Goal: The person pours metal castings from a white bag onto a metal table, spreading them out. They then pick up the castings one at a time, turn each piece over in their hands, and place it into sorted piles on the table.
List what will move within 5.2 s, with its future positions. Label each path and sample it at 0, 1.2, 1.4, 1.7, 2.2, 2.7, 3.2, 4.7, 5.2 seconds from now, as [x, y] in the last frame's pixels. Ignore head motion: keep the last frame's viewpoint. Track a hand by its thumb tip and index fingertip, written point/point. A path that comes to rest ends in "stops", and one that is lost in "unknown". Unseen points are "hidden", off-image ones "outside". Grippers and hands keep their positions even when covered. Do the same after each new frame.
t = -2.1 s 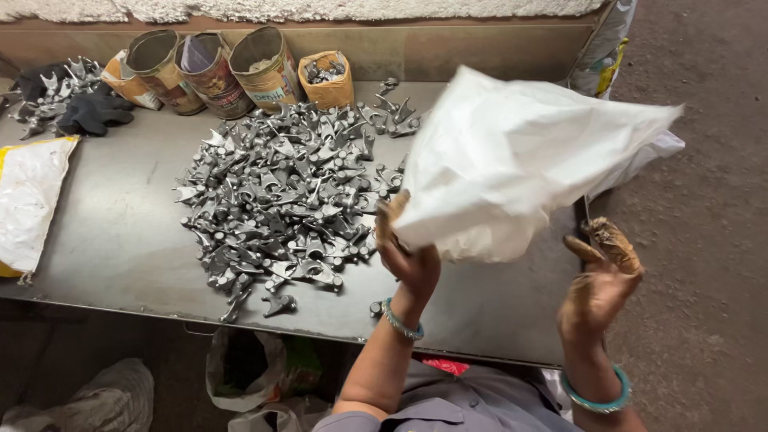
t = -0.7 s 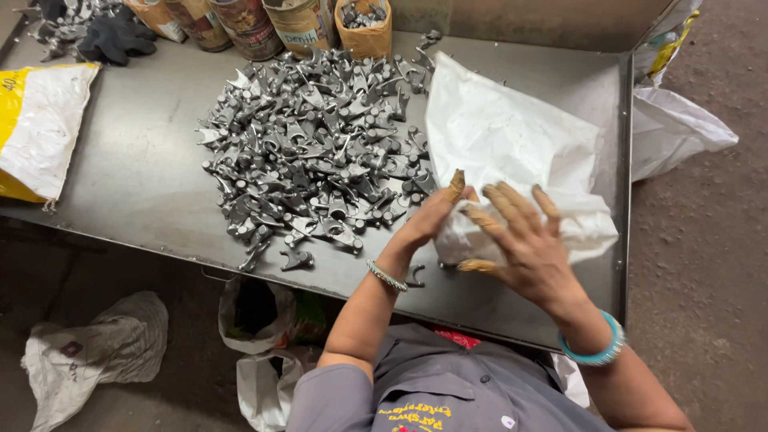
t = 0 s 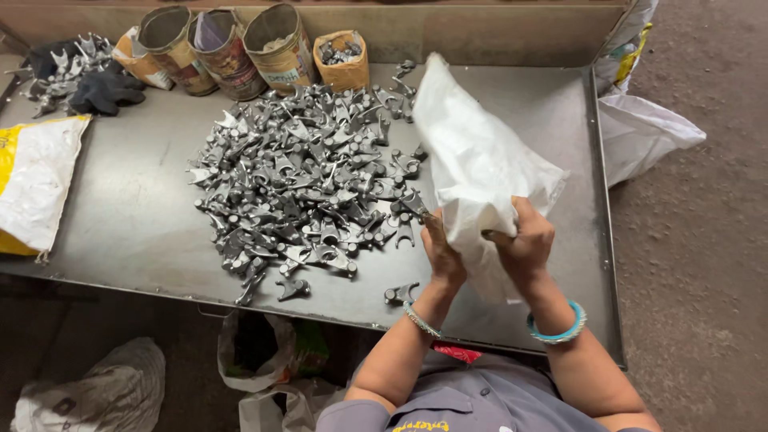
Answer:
white woven bag: [482, 168] [482, 191] [483, 196] [494, 194] [512, 214] [453, 209] [226, 206] [233, 214] [237, 198]
handful of metal castings: hidden [435, 105] [435, 105] [435, 105] [435, 105] [435, 105] [435, 105] [458, 124] [462, 183]
left hand: [421, 208]/[461, 197] [471, 219]/[421, 193] [475, 242]/[423, 215] [505, 241]/[438, 203] [488, 252]/[465, 235] [366, 267]/[345, 255] [233, 276]/[196, 280] [251, 270]/[188, 292] [231, 265]/[199, 280]
right hand: [475, 224]/[502, 201] [564, 241]/[529, 225] [603, 250]/[587, 220] [562, 229]/[561, 200] [567, 270]/[559, 245] [574, 237]/[583, 250] [430, 124]/[436, 106] [429, 138]/[422, 120] [443, 192]/[452, 168]

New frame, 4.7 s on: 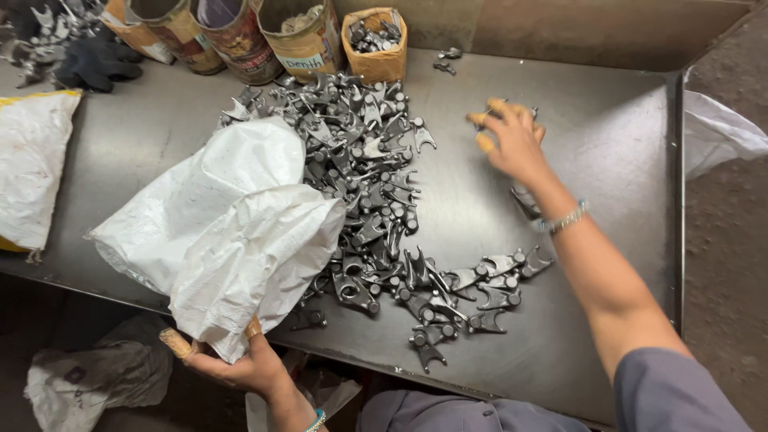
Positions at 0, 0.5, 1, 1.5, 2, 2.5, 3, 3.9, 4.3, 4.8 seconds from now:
white woven bag: [228, 234] [232, 219] [550, 171] [611, 147] [582, 127] [573, 118] [568, 124] [550, 196] stops
handful of metal castings: [509, 122] [507, 194] [516, 307] hidden hidden hidden hidden hidden hidden hidden
forked metal casting: hidden hidden hidden hidden hidden hidden hidden [554, 300] [570, 344] [638, 325]
left hand: [251, 309]/[172, 339] [224, 312]/[183, 332] [472, 205]/[454, 164] [566, 203]/[624, 163] [577, 166]/[625, 106] [634, 66]/[632, 61] [583, 112]/[645, 55] [479, 379]/[467, 317] [486, 343]/[481, 288] [486, 334]/[481, 274]
right hand: [474, 141]/[467, 117] [486, 209]/[498, 177] [516, 325]/[521, 290] [547, 195]/[569, 147] [511, 182]/[533, 123] [497, 174]/[499, 146] [496, 185]/[505, 176] [558, 309]/[565, 291] [546, 344]/[568, 330] [609, 338]/[625, 336]

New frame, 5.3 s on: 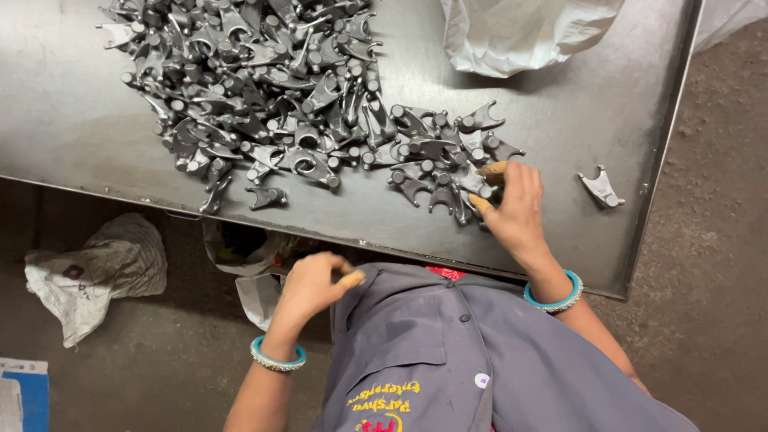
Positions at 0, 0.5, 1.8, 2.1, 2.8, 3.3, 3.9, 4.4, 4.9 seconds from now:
forked metal casting: [475, 182] [573, 166] [614, 161] stops
forked metal casting: hidden hidden [533, 193] [501, 205] [480, 212] [474, 211] [469, 210] [476, 214] [472, 217]
left hand: [360, 278]/[347, 273] [341, 255]/[328, 258] [342, 262]/[324, 268] [422, 263]/[408, 245] [457, 217]/[452, 206] [454, 209]/[455, 200] [439, 182]/[457, 189] [450, 197]/[450, 200] [461, 216]/[455, 213]
right hand: [475, 197]/[490, 173] [560, 186]/[591, 179] [554, 181]/[532, 166] [526, 199]/[507, 172] [500, 224]/[495, 188] [480, 233]/[490, 193] [478, 228]/[482, 212] [504, 211]/[484, 211] [494, 223]/[486, 220]

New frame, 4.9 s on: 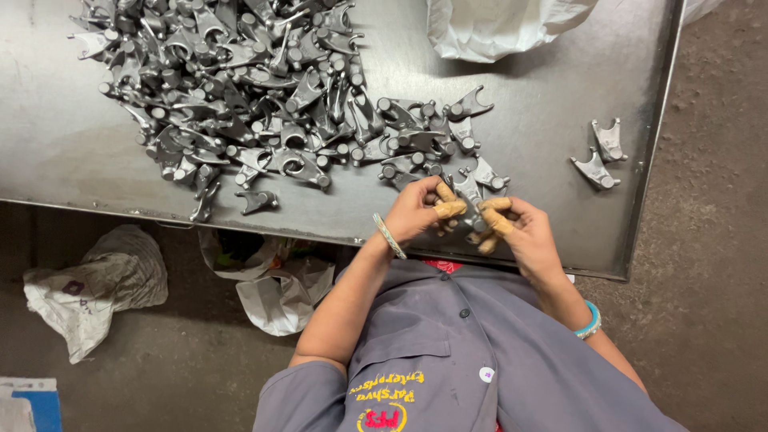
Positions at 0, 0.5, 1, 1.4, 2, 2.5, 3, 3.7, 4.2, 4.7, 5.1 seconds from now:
forked metal casting: [487, 175] [489, 172] [490, 190] [480, 191] [510, 187] [590, 151] stops
forked metal casting: hidden hidden hidden hidden hidden [494, 199] [515, 185] [488, 199] [477, 203] [474, 208] [473, 209]
left hand: [458, 206]/[452, 203] [460, 155]/[459, 124] [455, 195]/[449, 157] [461, 203]/[458, 180] [463, 210]/[458, 187] [455, 210]/[447, 175] [458, 211]/[443, 182] [466, 203]/[464, 182] [456, 200]/[456, 192] stops
right hand: [491, 211]/[483, 208] [487, 187]/[498, 172] [507, 199]/[514, 185] [509, 193]/[498, 180] [509, 196]/[518, 180] [525, 188]/[555, 176] [513, 199]/[532, 182] [518, 188]/[498, 184] [508, 192]/[486, 194] [488, 219]/[491, 191] [492, 215]/[492, 193]

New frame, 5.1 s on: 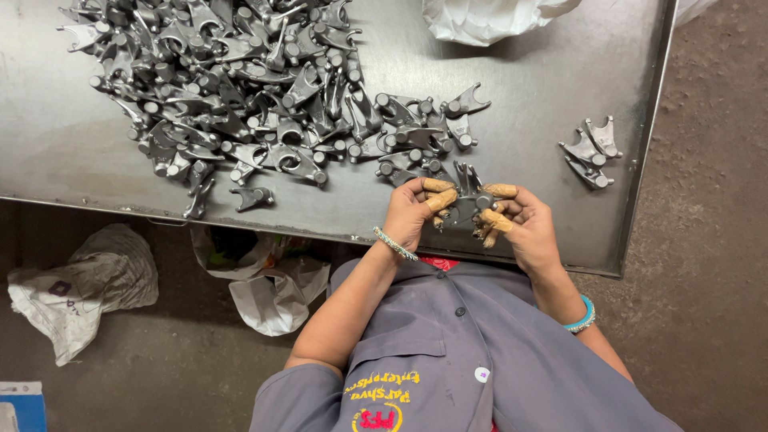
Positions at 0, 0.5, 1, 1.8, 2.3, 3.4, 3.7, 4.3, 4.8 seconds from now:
forked metal casting: [468, 178] [468, 178] [477, 187] [481, 194] [476, 199] [582, 155] [593, 127] [590, 118] [590, 118]
forked metal casting: hidden hidden hidden hidden [462, 181] [462, 181] [462, 181] [490, 177] [500, 184]
forked metal casting: hidden hidden hidden hidden [401, 179] [401, 179] [401, 179] [408, 190] [439, 202]
left hand: [449, 197]/[449, 187] [465, 213]/[456, 209] [466, 111]/[467, 92] [455, 189]/[466, 174] [453, 195]/[455, 196] [428, 183]/[411, 166] [416, 194]/[389, 153] [421, 200]/[406, 175] [449, 216]/[441, 190]
right hand: [487, 213]/[487, 191] [488, 215]/[484, 202] [478, 204]/[488, 175] [510, 196]/[491, 184] [510, 189]/[483, 186] [562, 167]/[594, 153] [562, 166]/[589, 149] [499, 199]/[520, 168] [533, 181]/[508, 174]

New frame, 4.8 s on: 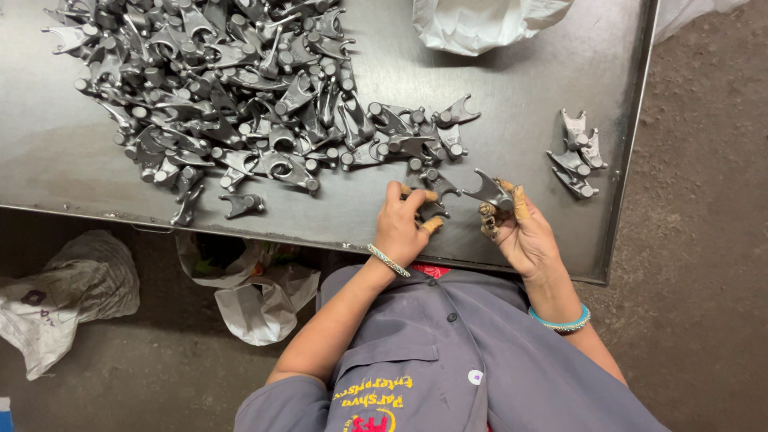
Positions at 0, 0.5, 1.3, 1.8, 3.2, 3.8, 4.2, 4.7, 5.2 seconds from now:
forked metal casting: [490, 192] [474, 208] hidden hidden hidden hidden hidden hidden hidden
forked metal casting: hidden hidden [443, 180] [467, 205] hidden hidden hidden hidden hidden
forked metal casting: [430, 209] [440, 212] [446, 218] [454, 230] [462, 214] [461, 210] [452, 206] [447, 204] hidden
left hand: [440, 223]/[432, 198] [443, 220]/[438, 202] [435, 216]/[407, 163] [433, 200]/[424, 179] [445, 159]/[443, 138] [437, 214]/[435, 197] [427, 208]/[426, 194] [413, 177]/[401, 154] [405, 181]/[417, 133]
right hand: [521, 189]/[497, 182] [503, 199]/[482, 201] [444, 189]/[450, 167] [495, 210]/[504, 180] [447, 220]/[459, 202] [479, 209]/[478, 182] [464, 217]/[466, 198] [458, 202]/[464, 207] [421, 188]/[430, 168]

